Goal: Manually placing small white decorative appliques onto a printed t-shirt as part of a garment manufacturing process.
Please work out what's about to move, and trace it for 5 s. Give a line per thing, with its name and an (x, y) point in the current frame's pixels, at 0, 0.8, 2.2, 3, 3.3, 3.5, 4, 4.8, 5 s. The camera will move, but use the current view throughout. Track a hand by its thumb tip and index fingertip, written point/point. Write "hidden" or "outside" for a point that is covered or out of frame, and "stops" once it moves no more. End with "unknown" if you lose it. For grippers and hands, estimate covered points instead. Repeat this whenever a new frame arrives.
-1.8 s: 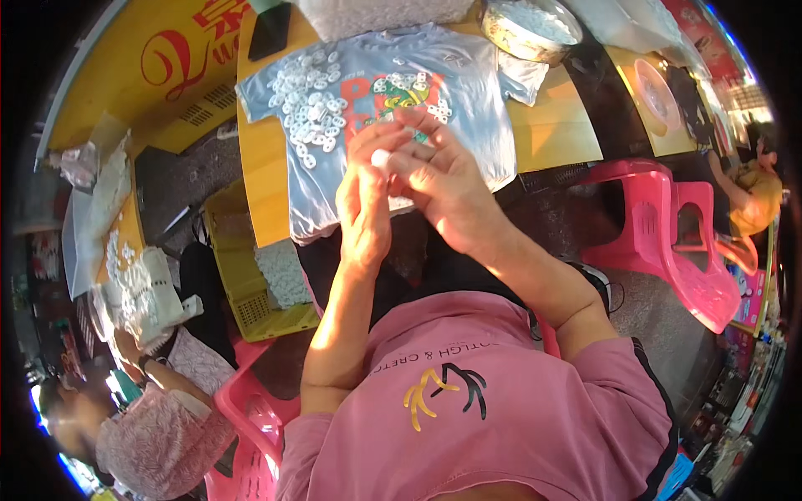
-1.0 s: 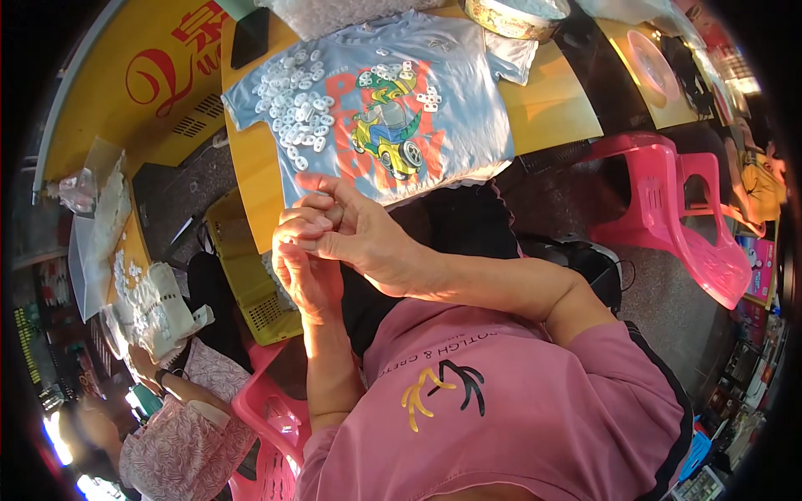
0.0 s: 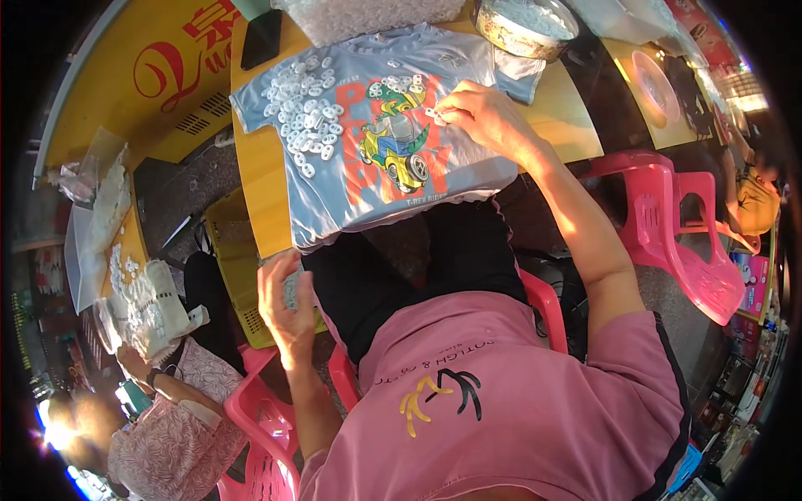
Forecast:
small white plastic plate with holes: (432, 113) (434, 193) (393, 157) stops
left hand: (304, 274)/(294, 253) (434, 201)/(434, 193) (390, 166)/(393, 157) (396, 164)/(396, 161) (396, 163)/(396, 160) (392, 161)/(395, 158) (396, 160)/(397, 156) (389, 156)/(391, 155) (390, 160)/(391, 156)
right hand: (450, 115)/(445, 108) (449, 191)/(445, 188) (419, 147)/(409, 142) (415, 144)/(405, 142) (413, 144)/(408, 143) (413, 137)/(406, 140) (413, 135)/(408, 137) (404, 141)/(400, 144) (410, 140)/(406, 138)

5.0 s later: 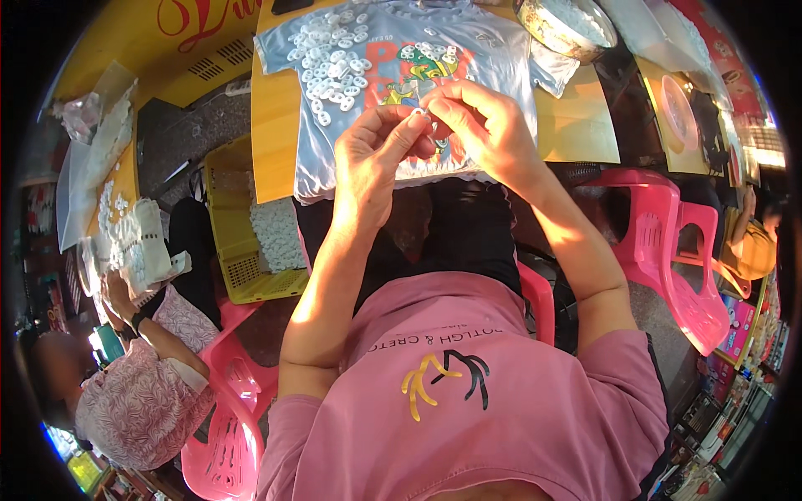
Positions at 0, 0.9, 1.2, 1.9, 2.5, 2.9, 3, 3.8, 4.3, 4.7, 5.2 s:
small white plastic plate with holes: (419, 111) (417, 125) (421, 129) (412, 129) (348, 128) (348, 118) (357, 111) (430, 117) (440, 125) (438, 119) (435, 114)
white oval plastic cap: hidden hidden hidden hidden (359, 57) (376, 58) (386, 61) (453, 101) (460, 116) (467, 102) (457, 106)
left hand: (415, 118)/(416, 116) (415, 131)/(416, 131) (420, 135)/(421, 133) (410, 133)/(410, 132) (345, 133)/(350, 131) (346, 122)/(352, 124) (352, 116)/(359, 117) (419, 121)/(425, 123) (429, 129)/(436, 131) (431, 124)/(437, 126) (430, 118)/(434, 119)
right hand: (439, 103)/(435, 101) (435, 125)/(437, 120) (437, 136)/(438, 131) (426, 134)/(429, 131) (368, 60)/(364, 52) (380, 60)/(383, 56) (392, 62)/(389, 57) (471, 101)/(457, 88) (480, 120)/(468, 108) (478, 108)/(472, 97) (472, 106)/(466, 98)

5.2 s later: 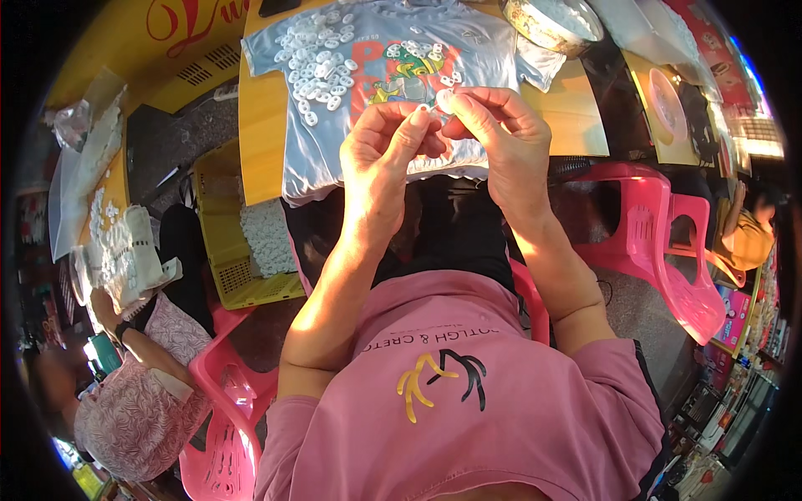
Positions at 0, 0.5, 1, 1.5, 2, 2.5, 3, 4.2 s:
small white plastic plate with holes: (424, 109) (422, 109) (422, 109) (424, 109) (422, 112) (402, 119) (401, 113) (390, 127)
white oval plastic cap: (445, 100) (438, 101) (439, 98) (438, 98) (429, 104) (407, 112) (415, 102) (393, 120)
left hand: (419, 113)/(422, 115) (418, 113)/(420, 116) (418, 114)/(420, 117) (420, 114)/(422, 116) (420, 118)/(424, 118) (398, 122)/(399, 122) (398, 119)/(399, 120) (381, 134)/(390, 118)
right hand: (460, 100)/(455, 92) (457, 106)/(453, 94) (457, 104)/(454, 93) (454, 107)/(450, 94) (446, 113)/(442, 99) (423, 117)/(417, 106) (428, 108)/(422, 97) (410, 122)/(403, 93)

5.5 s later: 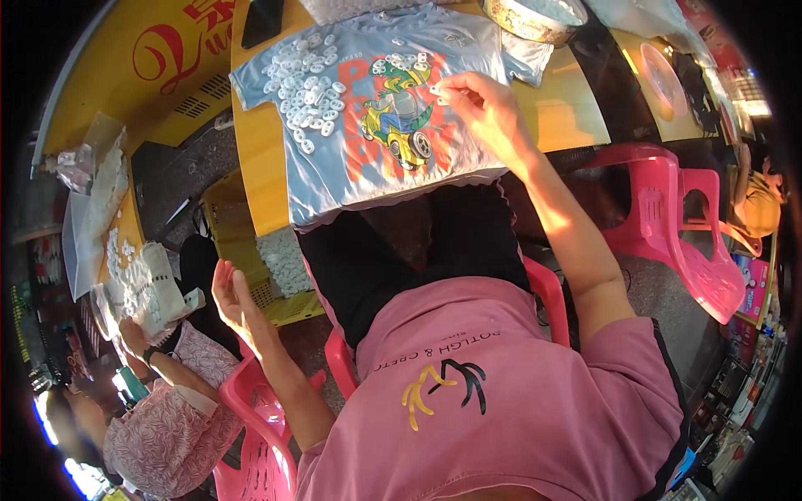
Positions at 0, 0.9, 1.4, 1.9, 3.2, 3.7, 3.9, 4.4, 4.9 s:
small white plastic plate with holes: (436, 89) (409, 120) (398, 123) (400, 131) (395, 116) (391, 121) stops
left hand: (237, 270)/(225, 258) (402, 140)/(405, 131) (392, 127)/(396, 125) (395, 134)/(396, 131) (389, 122)/(391, 119) (388, 128)/(391, 122) stops
right hand: (444, 96)/(439, 88) (421, 117)/(416, 112) (433, 88)/(429, 83) (467, 47)/(465, 43) (416, 104)/(403, 103) (409, 112)/(399, 110) stops

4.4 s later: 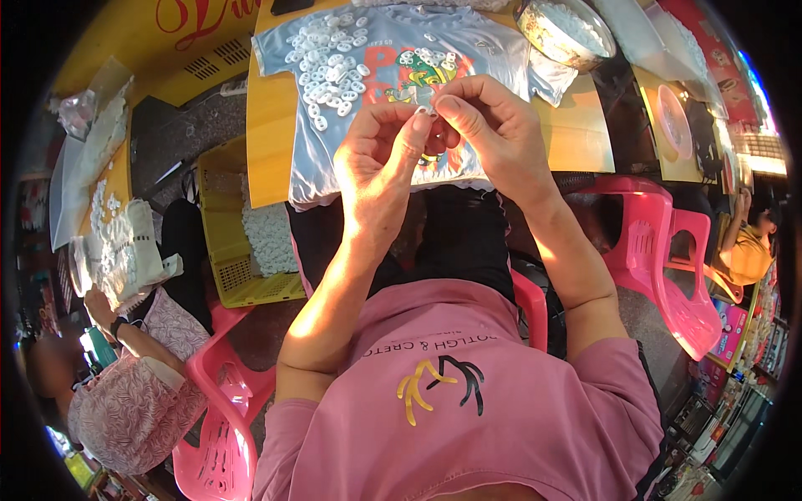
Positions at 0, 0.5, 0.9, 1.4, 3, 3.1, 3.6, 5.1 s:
small white plastic plate with holes: (424, 111) (423, 112) (428, 113) (428, 122) (420, 124) (429, 133) (424, 135) (435, 135)
right hand: (446, 102)/(437, 101) (444, 105)/(436, 103) (447, 105)/(437, 104) (453, 107)/(438, 103) (441, 124)/(441, 116) (445, 134)/(443, 129) (443, 135)/(443, 129) (454, 137)/(454, 131)

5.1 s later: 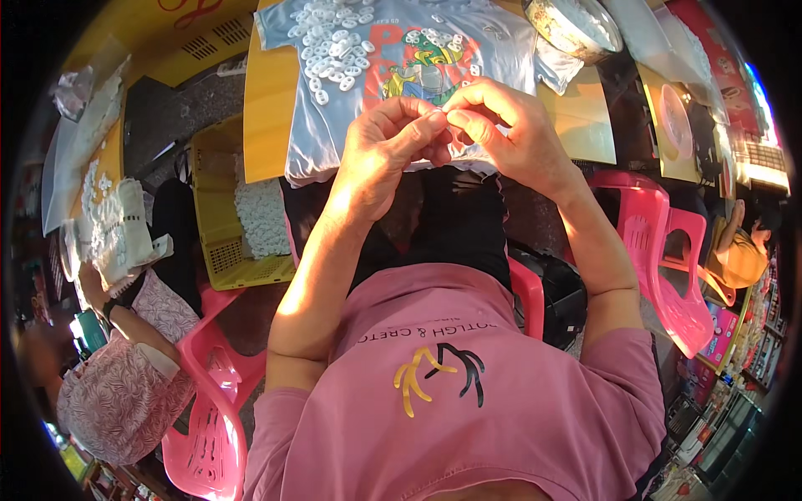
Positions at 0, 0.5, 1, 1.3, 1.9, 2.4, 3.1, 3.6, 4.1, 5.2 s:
small white plastic plate with holes: (441, 111) (439, 120) (432, 118) (430, 136) (395, 101) (383, 95) (414, 80) stops
white oval plastic cap: hidden hidden hidden hidden (369, 46) (388, 46) (439, 61) (430, 66) stops
left hand: (434, 113)/(438, 120) (436, 125)/(435, 124) (427, 125)/(426, 124) (428, 136)/(427, 138) (388, 102)/(390, 104) (381, 98)/(383, 99) (416, 87)/(414, 85) (419, 87)/(415, 82) (411, 89)/(411, 91) (413, 90)/(410, 92)
right hand: (460, 115)/(460, 109) (461, 117)/(464, 116) (446, 125)/(451, 117) (445, 143)/(448, 135) (382, 46)/(376, 38) (396, 47)/(388, 45) (452, 67)/(440, 60) (447, 72)/(440, 59) (441, 79)/(439, 64) (447, 77)/(442, 63)

